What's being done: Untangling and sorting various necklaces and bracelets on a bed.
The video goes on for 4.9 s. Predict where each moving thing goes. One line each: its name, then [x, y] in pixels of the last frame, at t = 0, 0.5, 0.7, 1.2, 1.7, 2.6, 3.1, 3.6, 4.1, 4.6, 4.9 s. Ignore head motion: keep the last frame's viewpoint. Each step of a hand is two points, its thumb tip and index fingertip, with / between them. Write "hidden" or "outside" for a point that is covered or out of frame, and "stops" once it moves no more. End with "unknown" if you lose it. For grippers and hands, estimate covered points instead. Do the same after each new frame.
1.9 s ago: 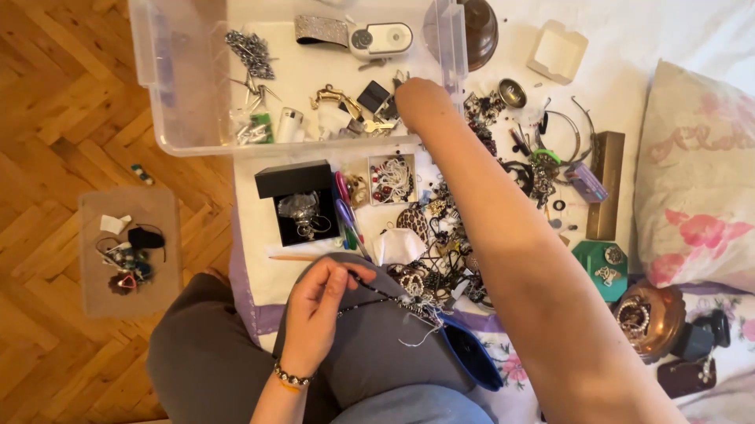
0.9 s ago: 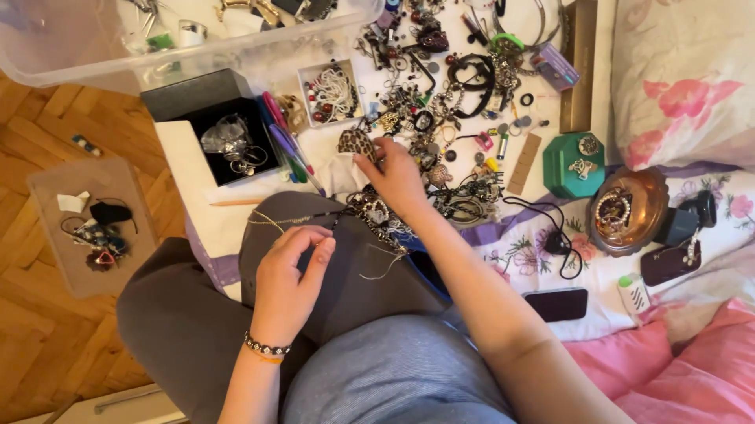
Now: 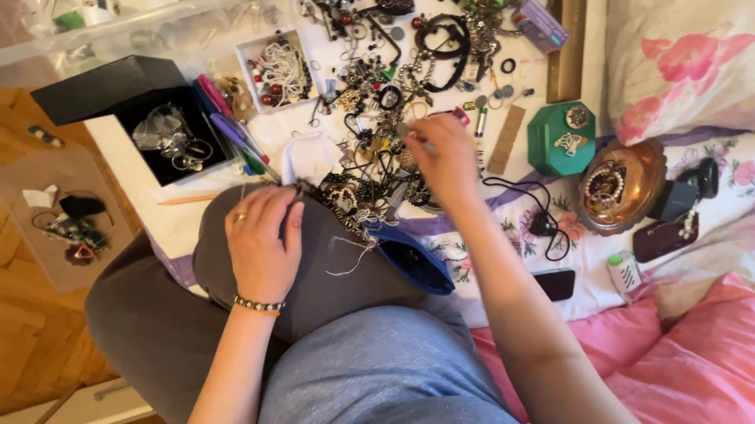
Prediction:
thin black beaded bracelet: [303, 188] [321, 168] stops
leopard-print cuff bracelet: [408, 151] [460, 166] [460, 166] [460, 166] [460, 166] [460, 166] [460, 166] [422, 190] [442, 204] stops
gold chain bracelet: hidden [362, 106] [383, 142] [355, 229] [344, 241] [539, 194] [608, 165] [610, 173] stops
multicolored beaded cord bracelet: hidden hidden hidden hidden hidden hidden hidden hidden hidden [423, 192] [412, 209]
left hand: [298, 204]/[291, 194] [301, 204]/[286, 184] [308, 205]/[294, 185] [358, 244]/[355, 229] [316, 241]/[332, 236] [437, 249]/[436, 224] [448, 234]/[449, 214] [410, 221]/[408, 204] [399, 211]/[399, 193] [409, 213]/[416, 203] [378, 227]/[388, 194]
right hand: [407, 140]/[413, 125] [368, 105]/[371, 97] [398, 124]/[391, 127] [372, 204]/[360, 203] [391, 187]/[364, 192] [547, 182]/[534, 170] [595, 170]/[619, 154] [412, 193]/[426, 174] [434, 125]/[436, 119] [450, 179]/[443, 171] [461, 194]/[441, 174]

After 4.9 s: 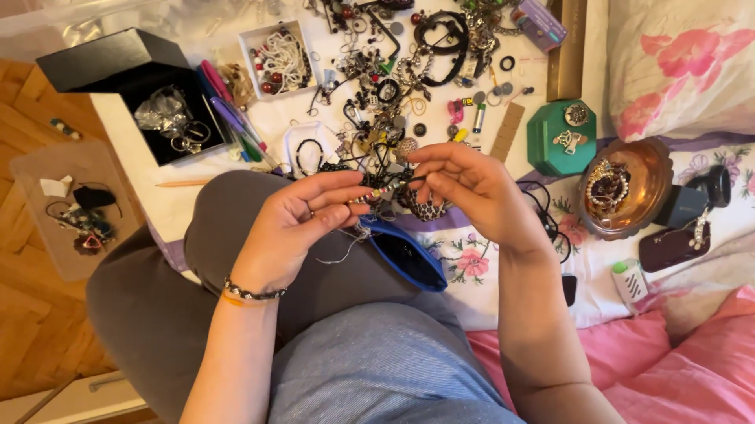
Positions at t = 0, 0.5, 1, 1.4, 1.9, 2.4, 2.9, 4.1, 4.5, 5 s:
multicolored beaded cord bracelet: [380, 192] [376, 190] [396, 193] [481, 183] [608, 174] hidden hidden hidden hidden hidden
long dark green bead necklace: [460, 165] [460, 165] [460, 165] [460, 165] [460, 165] [460, 165] [454, 185] [435, 198] [263, 204] [345, 227]
left hand: [344, 208]/[358, 177] [331, 202]/[348, 164] [380, 212]/[394, 172] [411, 210]/[424, 182] [446, 219]/[456, 204] [409, 199]/[415, 183] [399, 198]/[402, 183] [441, 213]/[430, 216] outside/[61, 320] [357, 232]/[380, 192]
right hand: [431, 178]/[411, 157] [445, 175]/[426, 153] [416, 164]/[368, 174] [513, 161]/[476, 163] [597, 177]/[607, 167] [488, 172]/[498, 156] [445, 199]/[455, 181] [453, 189]/[453, 189] [377, 221]/[393, 210] [371, 238]/[392, 228]

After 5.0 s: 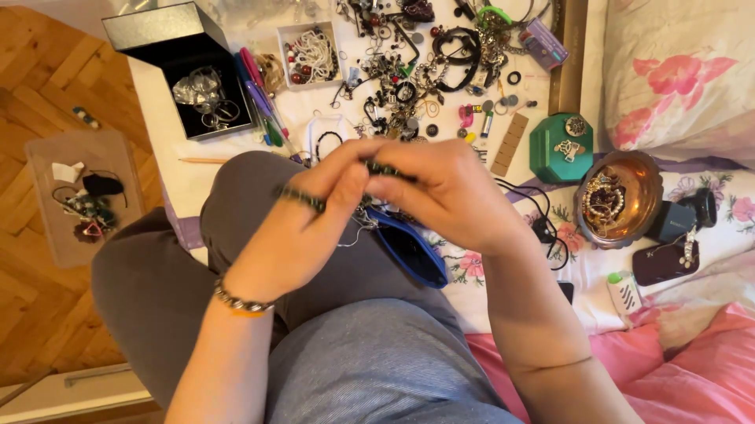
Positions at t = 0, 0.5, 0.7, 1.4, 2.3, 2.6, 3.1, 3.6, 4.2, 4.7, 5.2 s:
long dark green bead necklace: [348, 179] [310, 155] [244, 155] [363, 186] [237, 210] [214, 208] [200, 214] [209, 236] [250, 246] [277, 237] [229, 224]
brown and black cord necklace: hidden hidden hidden hidden [336, 193] [346, 185] [284, 186] [294, 193] [307, 213] [303, 225] [345, 200]
chunky black bead bracelet: hidden hidden hidden hidden [383, 172] [433, 148] [423, 165] stops
thin white cord necklace with pendant: hidden hidden hidden hidden hidden [321, 198] [272, 190] [291, 188] [298, 201] [305, 202] [315, 231]
left hand: [362, 175]/[381, 152] [320, 175]/[338, 202] [85, 109]/[136, 175] [385, 210]/[373, 205] [166, 204]/[201, 234] [139, 198]/[169, 235] [158, 202]/[182, 232] [195, 228]/[213, 238] [309, 260]/[307, 228] [327, 245]/[335, 247] [254, 212]/[277, 216]
right hand: [370, 195]/[389, 190] [362, 237]/[339, 169] [346, 231]/[343, 216] [381, 163]/[380, 162] [410, 177]/[399, 173] [485, 137]/[478, 146] [312, 208]/[310, 187] [341, 215]/[330, 214] [353, 238]/[348, 237] [362, 229]/[357, 243] [461, 141]/[461, 155]

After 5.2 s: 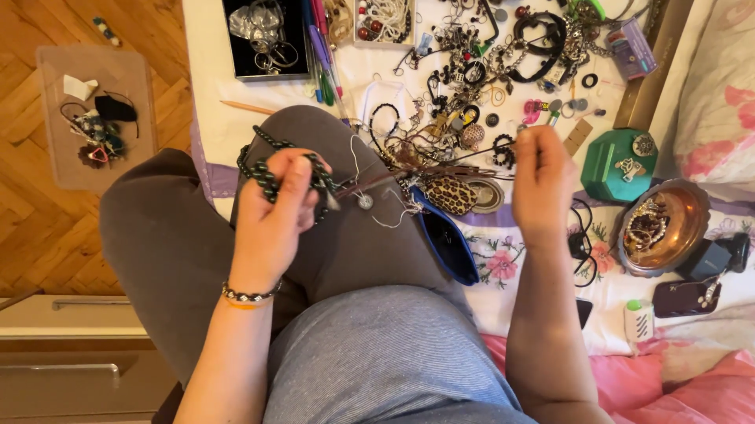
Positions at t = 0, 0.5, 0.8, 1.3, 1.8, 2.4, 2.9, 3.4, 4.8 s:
long dark green bead necklace: [277, 174] [248, 175] [243, 184] [212, 180] [221, 191] [205, 202] [295, 187] [287, 175] [316, 191]
thin white cord necklace with pendant: [363, 198] [366, 183] [350, 171] hidden hidden hidden hidden hidden hidden
left hand: [305, 166]/[325, 175] [266, 158]/[295, 152] [259, 164]/[293, 163] [182, 158]/[224, 156] [213, 166]/[258, 167] [165, 178]/[211, 176] [322, 177]/[336, 167] [297, 159]/[312, 160] [380, 220]/[387, 186]
right hand: [522, 134]/[516, 148] [503, 138]/[530, 112] [357, 208]/[358, 177] [511, 132]/[504, 149] [429, 155]/[444, 118] [401, 199]/[397, 207] [402, 215]/[394, 210] [475, 203]/[462, 219] [410, 215]/[408, 201]

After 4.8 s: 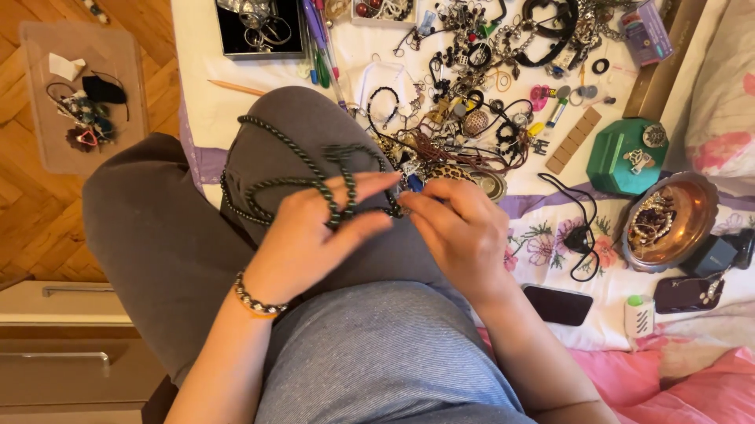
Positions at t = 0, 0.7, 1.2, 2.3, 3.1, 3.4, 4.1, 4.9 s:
left hand: [380, 214]/[388, 179] [367, 197]/[344, 150] [402, 216]/[395, 201] [400, 206]/[400, 207] [399, 210]/[397, 204] [367, 200]/[373, 193] [376, 207]/[377, 199] [375, 199]/[376, 185]
right hand: [411, 209]/[409, 194] [444, 194]/[433, 217] [472, 151]/[460, 140] [443, 191]/[435, 190] [489, 177]/[483, 194] [625, 136]/[595, 165] [461, 171]/[460, 143] [432, 186]/[432, 174]

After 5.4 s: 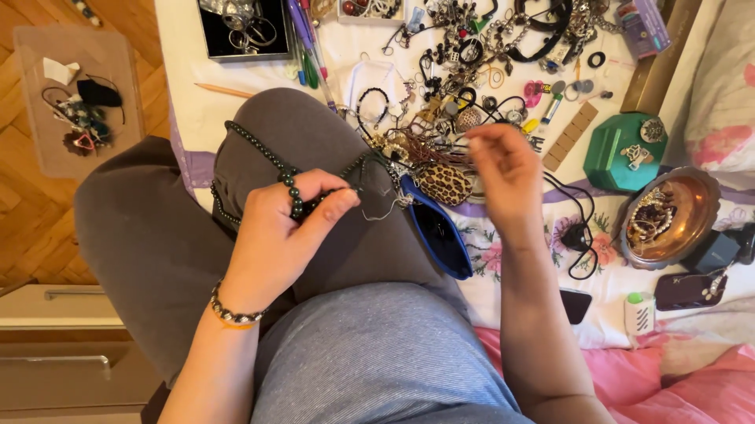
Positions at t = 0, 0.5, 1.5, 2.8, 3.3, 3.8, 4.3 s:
long dark green bead necklace: [290, 185] [280, 205] outside outside outside outside outside
left hand: [349, 197]/[348, 195] [339, 232]/[317, 209] [180, 7]/outside outside outside outside outside
right hand: [473, 144]/[471, 135] [326, 235]/[302, 157] [236, 129]/outside outside outside outside [483, 15]/[483, 11]

